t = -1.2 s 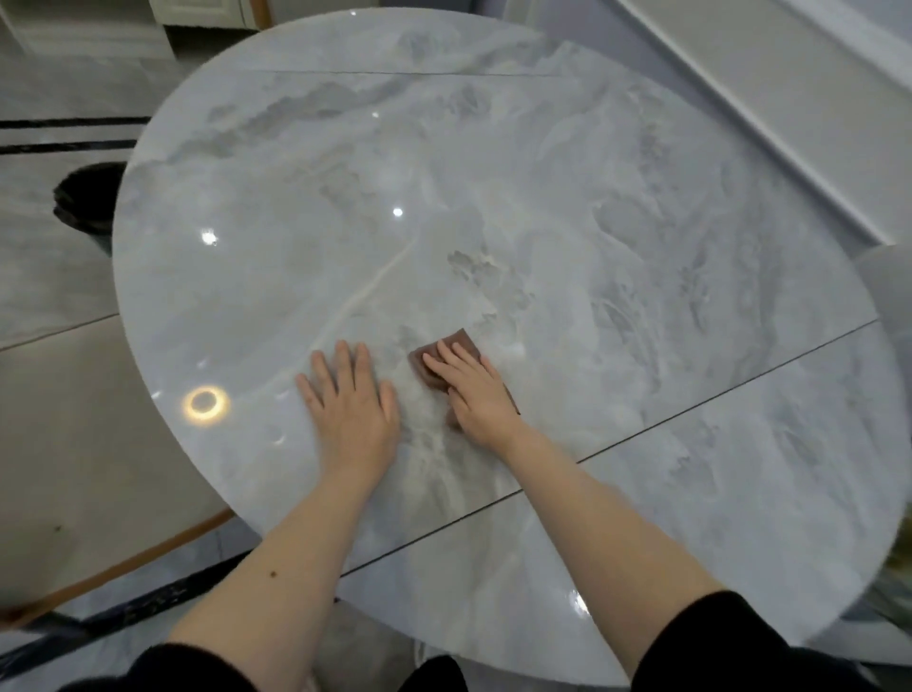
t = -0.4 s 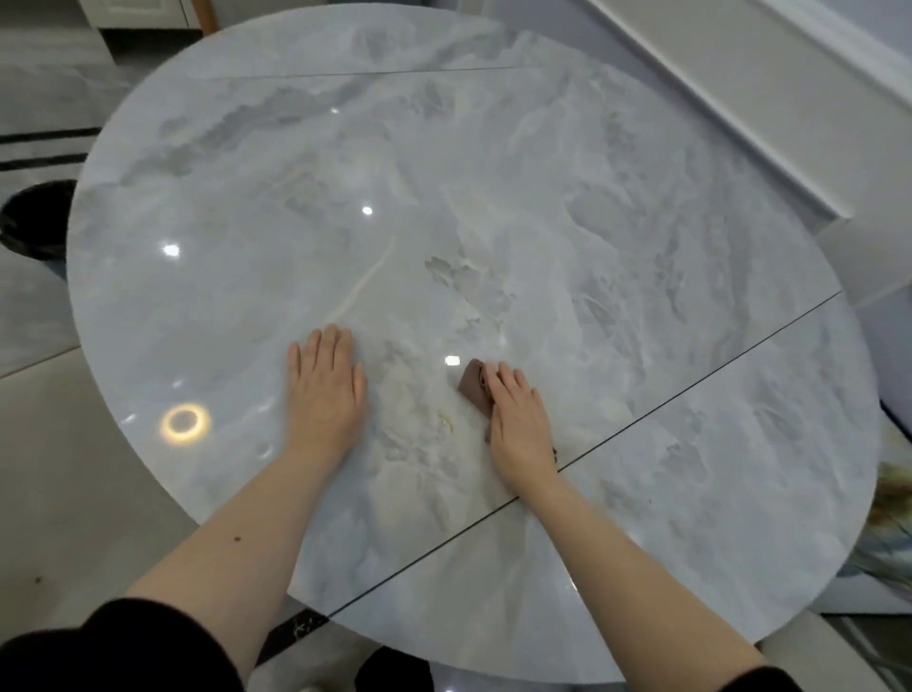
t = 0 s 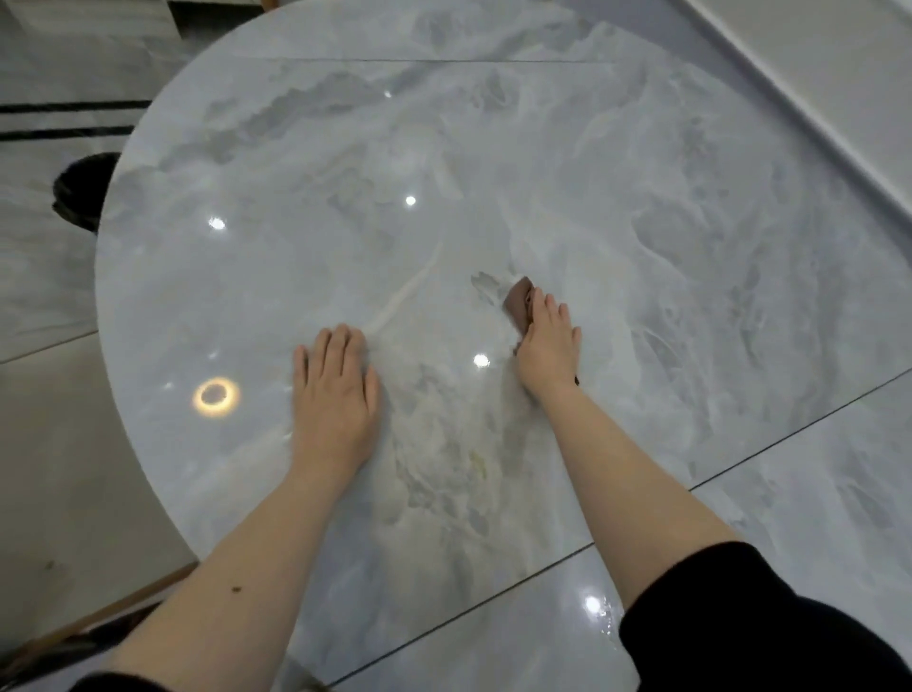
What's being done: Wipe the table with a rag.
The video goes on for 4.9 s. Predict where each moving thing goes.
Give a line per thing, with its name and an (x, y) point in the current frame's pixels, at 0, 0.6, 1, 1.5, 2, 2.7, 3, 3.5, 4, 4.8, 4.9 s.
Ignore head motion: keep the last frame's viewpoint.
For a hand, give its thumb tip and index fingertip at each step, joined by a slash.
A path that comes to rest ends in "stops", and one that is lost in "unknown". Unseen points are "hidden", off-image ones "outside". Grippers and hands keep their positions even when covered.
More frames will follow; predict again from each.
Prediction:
brown rag: (524, 314) (437, 424) (483, 477) (522, 406) (425, 419) (508, 414) (358, 443) (464, 496) (361, 612) outside outside
left hand: (367, 372)/(351, 343) (353, 369)/(348, 336) (362, 419)/(361, 389) (357, 434)/(355, 401) (354, 434)/(355, 404) (271, 429)/(276, 398) (262, 427)/(271, 393) (298, 503)/(301, 457) (296, 550)/(279, 491) outside outside
right hand: (532, 338)/(545, 286) (462, 443)/(428, 389) (502, 486)/(489, 437) (530, 419)/(552, 376) (437, 433)/(438, 381) (510, 432)/(538, 391) (366, 458)/(380, 401) (475, 516)/(496, 462) (377, 653)/(381, 546) outside outside

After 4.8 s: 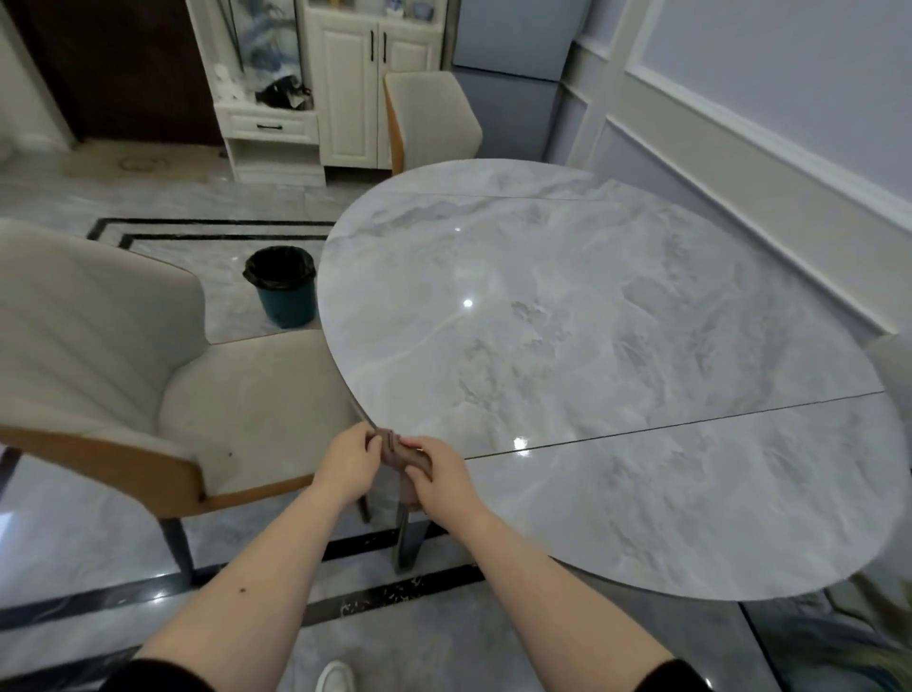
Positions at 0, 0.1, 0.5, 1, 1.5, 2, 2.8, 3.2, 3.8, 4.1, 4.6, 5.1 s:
brown rag: (403, 458) (402, 462) (279, 458) outside outside outside outside (3, 59) (189, 36) (266, 26) (345, 17) (403, 8)
left hand: (376, 437)/(380, 449) (371, 442)/(375, 454) (239, 440)/(241, 443) outside outside outside outside outside/(7, 37) (184, 28)/(185, 27) (261, 17)/(263, 18) (342, 8)/(346, 10) (401, 2)/(402, 3)
right hand: (413, 468)/(404, 440) (410, 474)/(403, 444) (285, 472)/(275, 438) outside outside outside outside (12, 46)/(21, 45) (197, 23)/(200, 26) (275, 19)/(276, 20) (352, 5)/(353, 7) outside

